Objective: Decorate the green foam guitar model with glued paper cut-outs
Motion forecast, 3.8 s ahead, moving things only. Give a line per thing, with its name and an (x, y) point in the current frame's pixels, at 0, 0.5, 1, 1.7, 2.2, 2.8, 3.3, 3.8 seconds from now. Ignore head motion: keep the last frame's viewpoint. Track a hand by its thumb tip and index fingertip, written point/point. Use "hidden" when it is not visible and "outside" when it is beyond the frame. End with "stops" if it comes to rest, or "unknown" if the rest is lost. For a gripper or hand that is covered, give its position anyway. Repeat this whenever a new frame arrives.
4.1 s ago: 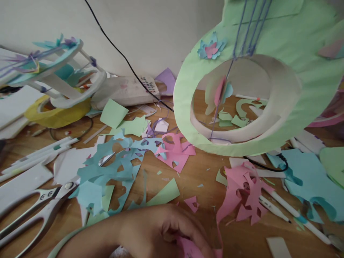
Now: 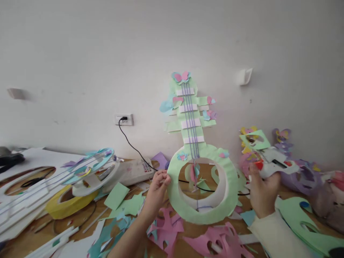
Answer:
green foam guitar model: (196, 148) (196, 148) (189, 149) (183, 151) (187, 150) stops
white hot glue gun: (230, 185) (224, 172) (225, 172) (235, 169) (208, 171) (207, 171) (224, 161) (228, 179)
green paper scrap with a cut hole: hidden (200, 183) (183, 221) stops
left hand: (171, 175)/(171, 183) (165, 175)/(164, 184) (170, 176)/(167, 185) (158, 176)/(160, 184) stops

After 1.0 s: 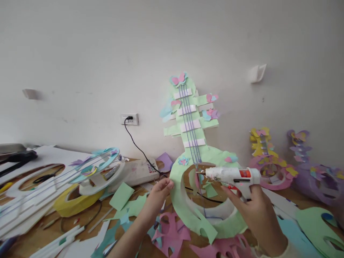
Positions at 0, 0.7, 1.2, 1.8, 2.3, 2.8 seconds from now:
white hot glue gun: (236, 177) (249, 174) (217, 175) (216, 175) (235, 165) (238, 184)
left hand: (176, 179)/(173, 189) (164, 179)/(165, 187) stops
right hand: (226, 188)/(234, 180) (229, 181)/(236, 182) (212, 181)/(217, 173) (214, 182)/(216, 174) (222, 171)/(229, 169) (239, 178)/(246, 185)

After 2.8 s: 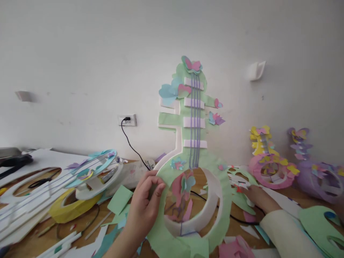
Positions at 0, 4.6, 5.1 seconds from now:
white hot glue gun: (240, 184) (250, 187) (250, 187)
right hand: (241, 178)/(248, 185) (204, 193)/(214, 213) (208, 193)/(216, 217)

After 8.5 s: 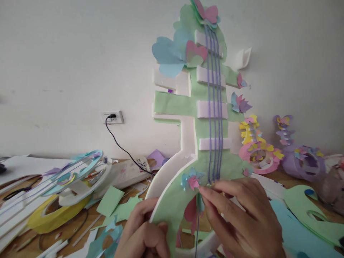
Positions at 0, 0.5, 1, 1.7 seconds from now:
green foam guitar model: hidden hidden (207, 155) (193, 141)
small pink paper cut-out: (193, 183) (194, 184) (188, 175) (188, 175)
right hand: (212, 197)/(199, 188) (211, 197)/(199, 191) (225, 185)/(217, 180) (221, 162)/(220, 159)

